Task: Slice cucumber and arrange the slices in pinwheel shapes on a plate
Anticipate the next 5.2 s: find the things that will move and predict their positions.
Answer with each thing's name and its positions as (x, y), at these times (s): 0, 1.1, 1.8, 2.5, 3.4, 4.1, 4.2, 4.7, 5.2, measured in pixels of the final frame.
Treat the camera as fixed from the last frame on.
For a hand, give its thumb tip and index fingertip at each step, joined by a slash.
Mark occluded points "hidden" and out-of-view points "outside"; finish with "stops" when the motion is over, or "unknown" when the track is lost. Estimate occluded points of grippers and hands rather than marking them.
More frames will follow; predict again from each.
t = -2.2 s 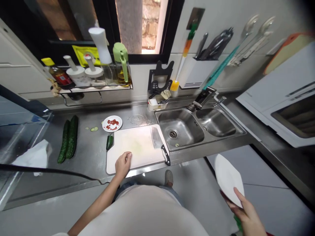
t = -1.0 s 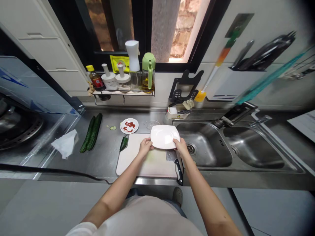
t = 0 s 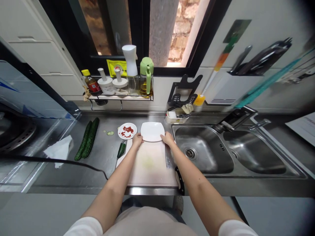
black-handled cleaver: (172, 165) (172, 165) (172, 160) (171, 157) (171, 159) (157, 157) (153, 158) (146, 159) (145, 160)
short cucumber piece: (123, 149) (123, 149) (124, 146) (122, 147) (138, 160) (141, 161) stops
left hand: (142, 137)/(142, 133) (141, 136)/(142, 133) (127, 145)/(125, 141) (124, 149)/(120, 143) (140, 164)/(140, 157) (141, 162)/(143, 158) stops
right hand: (161, 135)/(164, 134) (160, 135)/(164, 133) (175, 159)/(178, 157) (173, 165)/(177, 164) (173, 165)/(175, 164) (161, 167)/(162, 168) (158, 167)/(159, 168) (153, 169)/(153, 169) (152, 171)/(152, 170)

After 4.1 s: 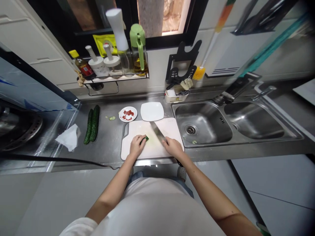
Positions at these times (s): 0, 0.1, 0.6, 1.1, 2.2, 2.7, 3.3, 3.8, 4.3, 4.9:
black-handled cleaver: (159, 133) (155, 134) (149, 136) (149, 137) (150, 138) (149, 137) (148, 136) (146, 134) (148, 136) (148, 137)
right hand: (163, 141)/(164, 142) (160, 141)/(162, 142) (156, 143)/(156, 144) (156, 145)/(156, 145) (157, 147)/(157, 147) (156, 145)/(155, 145) (155, 144)/(154, 144) (153, 142)/(152, 142) (155, 145)/(154, 144) (155, 145)/(154, 144)

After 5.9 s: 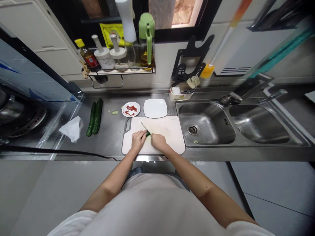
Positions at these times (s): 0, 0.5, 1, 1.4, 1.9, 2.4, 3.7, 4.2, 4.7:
black-handled cleaver: (147, 130) (151, 135) (148, 131) (151, 135) (154, 138) (158, 137) (162, 138) (162, 137) (158, 132)
short cucumber piece: (147, 134) (147, 134) (147, 135) (147, 135) (143, 138) stops
thin cucumber slice: hidden hidden hidden hidden hidden (155, 133) hidden (137, 121) (135, 120)
left hand: (145, 134)/(147, 132) (145, 134)/(147, 132) (145, 134)/(147, 132) (145, 134)/(147, 132) (146, 138)/(144, 133) (142, 132)/(140, 126) unknown
right hand: (154, 138)/(152, 137) (158, 144)/(156, 143) (155, 140)/(153, 139) (158, 144)/(156, 143) (161, 146)/(160, 145) (165, 143)/(165, 136) (170, 144)/(170, 138) (170, 144)/(170, 138) (164, 140)/(164, 141)

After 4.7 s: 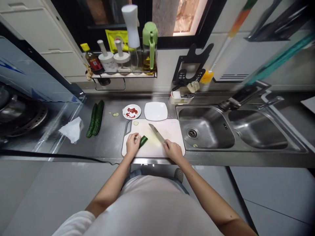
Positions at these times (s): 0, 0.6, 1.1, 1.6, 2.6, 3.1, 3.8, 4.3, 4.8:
black-handled cleaver: (158, 135) (151, 136) (149, 137) (150, 137) (151, 140) (146, 135) (147, 136) (149, 139) (147, 136)
left hand: (139, 136)/(139, 134) (146, 141)/(147, 137) stops
right hand: (164, 143)/(165, 144) (157, 144)/(157, 144) (156, 145)/(156, 145) (156, 146)/(156, 146) (159, 149)/(158, 149) (154, 144)/(153, 144) (155, 144)/(152, 144) (157, 148)/(156, 147) (154, 145)/(153, 145)

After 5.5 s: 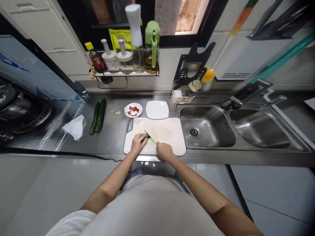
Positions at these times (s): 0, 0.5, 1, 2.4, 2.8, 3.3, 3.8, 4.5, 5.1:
black-handled cleaver: (152, 138) (147, 133) (149, 135) (150, 135) (154, 139) (159, 137) (161, 139) (165, 139) (165, 138)
thin cucumber slice: hidden hidden hidden hidden hidden (157, 133) (157, 135) (140, 123) (140, 121)
left hand: (146, 138)/(148, 135) (146, 138)/(148, 135) (147, 138)/(148, 135) (146, 138)/(148, 135) (145, 137)/(147, 133) (140, 132)/(139, 127) (155, 134)/(155, 132) (139, 123)/(138, 123) (139, 121)/(139, 121)
right hand: (159, 146)/(158, 146) (155, 142)/(153, 141) (156, 144)/(155, 143) (156, 143)/(155, 142) (160, 146)/(159, 146) (167, 144)/(166, 140) (167, 145)/(167, 138) (174, 146)/(173, 140) (172, 144)/(172, 140)

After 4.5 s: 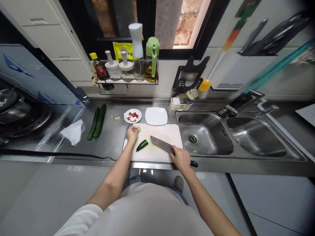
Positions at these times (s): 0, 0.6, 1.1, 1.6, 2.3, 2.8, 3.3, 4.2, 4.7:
black-handled cleaver: (164, 146) (163, 144) (163, 137) (152, 140) (149, 142) (151, 144) (153, 146) (152, 145) (147, 139)
left hand: (138, 129)/(137, 129) (138, 127)/(138, 127) (137, 134)/(137, 133) (145, 143)/(146, 141) stops
right hand: (172, 153)/(172, 147) (171, 151)/(171, 146) (166, 146)/(167, 148) (158, 148)/(158, 148) (155, 149)/(156, 150) (158, 153)/(158, 153) (160, 154)/(160, 155) (159, 154)/(158, 154) (154, 148)/(152, 147)

